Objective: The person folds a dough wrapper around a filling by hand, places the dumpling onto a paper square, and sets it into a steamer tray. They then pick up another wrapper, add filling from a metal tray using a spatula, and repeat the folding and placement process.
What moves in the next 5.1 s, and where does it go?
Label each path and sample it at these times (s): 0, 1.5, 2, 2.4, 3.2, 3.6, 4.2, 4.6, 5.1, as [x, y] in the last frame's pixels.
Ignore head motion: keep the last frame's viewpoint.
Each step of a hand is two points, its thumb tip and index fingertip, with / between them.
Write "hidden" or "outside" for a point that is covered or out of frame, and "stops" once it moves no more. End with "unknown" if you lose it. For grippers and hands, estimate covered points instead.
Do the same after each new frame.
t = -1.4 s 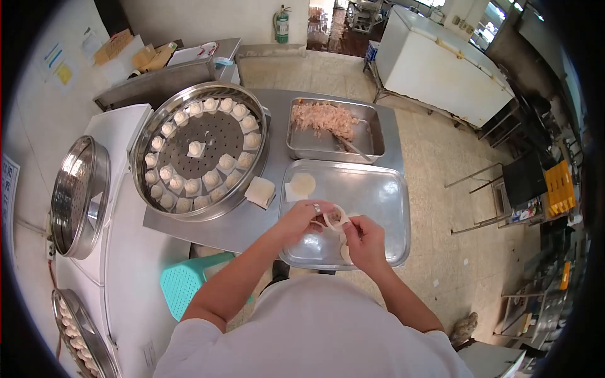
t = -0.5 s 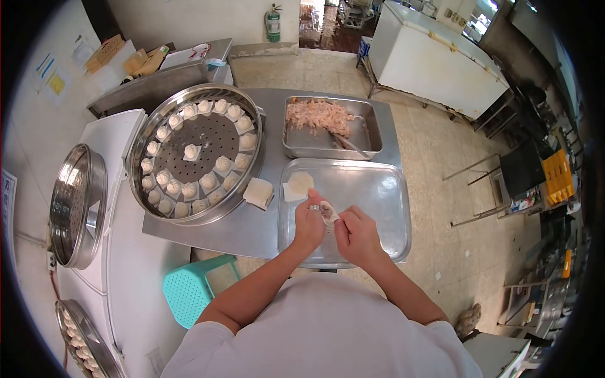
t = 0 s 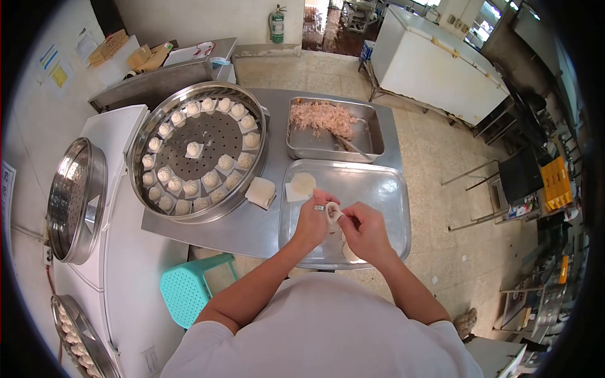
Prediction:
pleated white dumpling: [333, 214] [322, 213] [316, 213] [312, 212] [311, 215] [315, 220] [323, 231] [327, 238] [329, 233]
left hand: [319, 189]/[336, 205] [308, 186]/[325, 208] [295, 176]/[323, 207] [293, 180]/[321, 204] [281, 171]/[318, 206] [292, 174]/[320, 212] [307, 187]/[331, 223] [314, 195]/[336, 229] [312, 199]/[336, 225]
right hand: [342, 218]/[343, 217] [332, 217]/[331, 209] [330, 214]/[329, 210] [328, 212]/[327, 210] [326, 215]/[330, 212] [329, 222]/[327, 219] [335, 230]/[331, 228] [337, 232]/[337, 230] [341, 231]/[337, 228]

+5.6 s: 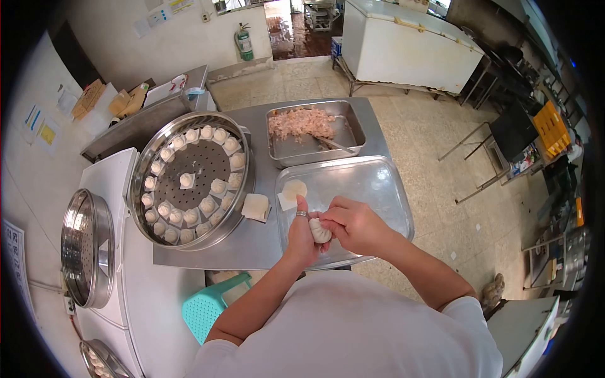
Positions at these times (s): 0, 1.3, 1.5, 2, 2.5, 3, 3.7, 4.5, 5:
pleated white dumpling: [320, 231] [355, 228] [366, 228] [387, 205] [363, 193] [349, 206] [364, 215] [333, 194] [289, 136]
white paper square: hidden hidden hidden hidden hidden hidden hidden [279, 186] [298, 207]
left hand: [296, 196]/[327, 219] [322, 192]/[358, 210] [331, 193]/[367, 207] [350, 199]/[381, 209] [345, 198]/[346, 203] [290, 201]/[280, 199] [283, 199]/[275, 192] [270, 186]/[268, 182] [303, 217]/[303, 212]
right hand: [327, 226]/[324, 220] [358, 240]/[360, 214] [370, 239]/[372, 215] [386, 215]/[381, 195] [364, 187]/[355, 184] [350, 203]/[343, 200] [364, 214]/[359, 210] [330, 192]/[328, 188] [289, 139]/[288, 133]

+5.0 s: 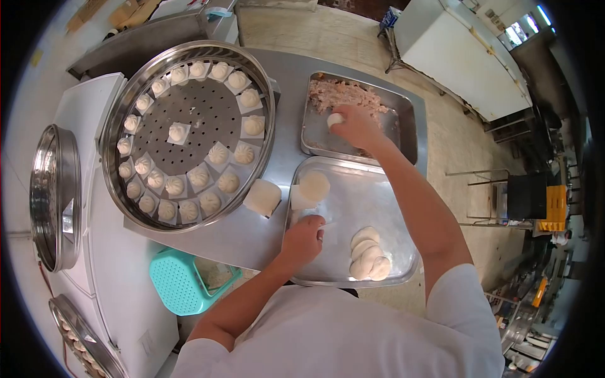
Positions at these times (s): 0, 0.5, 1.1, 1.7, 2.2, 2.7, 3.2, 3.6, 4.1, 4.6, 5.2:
pleated white dumpling: [336, 121] [335, 123] [326, 230] [327, 233] [327, 235] [332, 238] [251, 231] [126, 151] [137, 144] stops
white paper square: [317, 216] [318, 221] [319, 227] [321, 236] [323, 239] [324, 242] [250, 235] [134, 159] [144, 148] [138, 149] [138, 148]
left hand: [319, 232]/[322, 226] [315, 248]/[321, 235] [309, 255]/[319, 242] [313, 250]/[322, 230] [294, 255]/[292, 236] [303, 280]/[295, 267] [213, 233]/[242, 224] [118, 191]/[116, 175] [139, 201]/[133, 189] stops
right hand: [335, 126]/[335, 115] [339, 127]/[334, 117] [328, 240]/[326, 227] [328, 245]/[328, 229] [340, 250]/[327, 238] [338, 249]/[333, 233] [246, 245]/[242, 227] [118, 162]/[115, 146] [132, 149]/[127, 141] [133, 157]/[128, 145] [135, 154]/[131, 142]

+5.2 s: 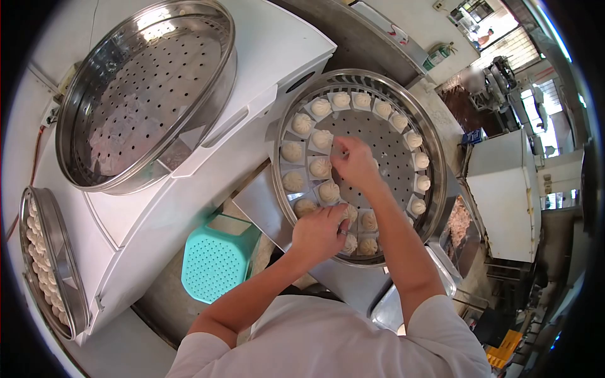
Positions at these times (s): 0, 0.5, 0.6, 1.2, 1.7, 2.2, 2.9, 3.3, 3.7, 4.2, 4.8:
round dough wrapper: hidden hidden hidden hidden [406, 326] [406, 326] [406, 326] [406, 327] [414, 319] [405, 325] [400, 344]
round dough wrapper: hidden hidden hidden hidden hidden hidden hidden hidden hidden [393, 319] [384, 336]
left hand: [344, 223]/[344, 209] [344, 222]/[344, 207] [343, 222]/[342, 205] [332, 152]/[340, 128] [405, 324]/[410, 314] [398, 318]/[398, 310] [399, 320]/[399, 312] [397, 319]/[398, 311] [398, 318]/[397, 311] [408, 326]/[406, 320] [391, 342]/[395, 336]
right hand: [337, 157]/[337, 140] [377, 159]/[376, 153] [401, 193]/[402, 191] [432, 316]/[430, 317] [427, 329]/[429, 326] [412, 327]/[421, 320] [414, 330]/[423, 322] [412, 327]/[420, 320] [424, 319]/[424, 318] [414, 322]/[412, 320] [417, 351]/[421, 350]

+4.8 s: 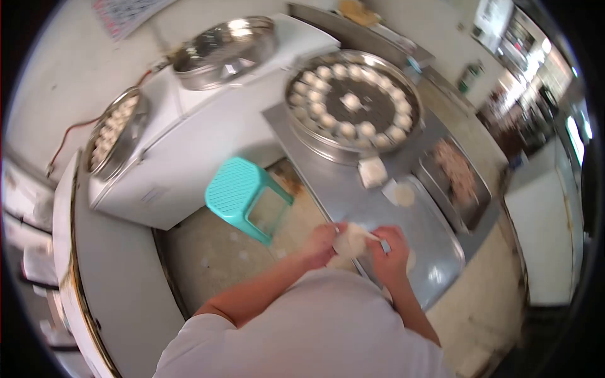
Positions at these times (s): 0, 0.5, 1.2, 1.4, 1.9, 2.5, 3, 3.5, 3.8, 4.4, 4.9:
round dough wrapper: [357, 238] [425, 255] [408, 245] [407, 241] [398, 222] [396, 213] [397, 207] [397, 209] [399, 209] [408, 176] [420, 173]
round dough wrapper: [348, 245] [368, 223] [376, 233] [379, 235] [385, 242] stops
metal spatula: [455, 207] [455, 207] [455, 207] [455, 207] [454, 204] [451, 189] [449, 178] [439, 187] [429, 188] [432, 190] [429, 205]
left hand: [343, 223]/[353, 226] [376, 209]/[378, 212] [414, 233]/[409, 238] [414, 228]/[411, 234] [407, 214]/[405, 219] [404, 196]/[404, 209] [406, 192]/[408, 204] [406, 194]/[409, 206] [407, 192]/[410, 205] [409, 155]/[418, 165] [415, 157]/[427, 163]
right hand: [372, 239]/[376, 235] [437, 247]/[436, 245] [425, 245]/[419, 244] [425, 238]/[417, 241] [467, 196]/[467, 200] [464, 174]/[464, 173] [462, 185]/[461, 180] [456, 187]/[453, 183] [449, 185]/[444, 182] [451, 190]/[447, 185] [452, 215]/[452, 193]

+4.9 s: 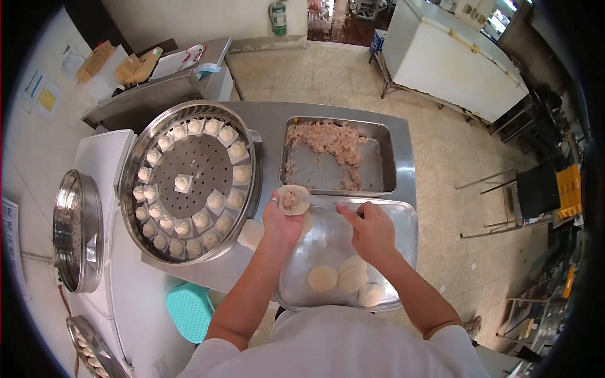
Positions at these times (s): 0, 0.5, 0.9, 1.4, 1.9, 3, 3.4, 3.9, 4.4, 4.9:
round dough wrapper: [292, 199] [283, 211] [276, 221] [274, 215] [280, 205] [268, 228] [274, 223] [282, 220] stops
metal spatula: [331, 205] [328, 168] [304, 167] [312, 177] [320, 212] [352, 201] [344, 154] [333, 167] [320, 168] [314, 167]
left hand: [272, 193]/[288, 187] [284, 203]/[284, 197] [274, 213]/[280, 208] [261, 204]/[272, 201] [256, 193]/[278, 191] [271, 225]/[272, 214] [275, 222]/[276, 210] [280, 214]/[285, 208] stops
right hand: [357, 223]/[338, 207] [350, 184]/[342, 175] [323, 173]/[321, 171] [333, 182]/[324, 177] [349, 228]/[334, 216] [375, 216]/[366, 204] [368, 168]/[362, 163] [355, 170]/[351, 168] [339, 171]/[336, 169] [336, 170]/[331, 168]

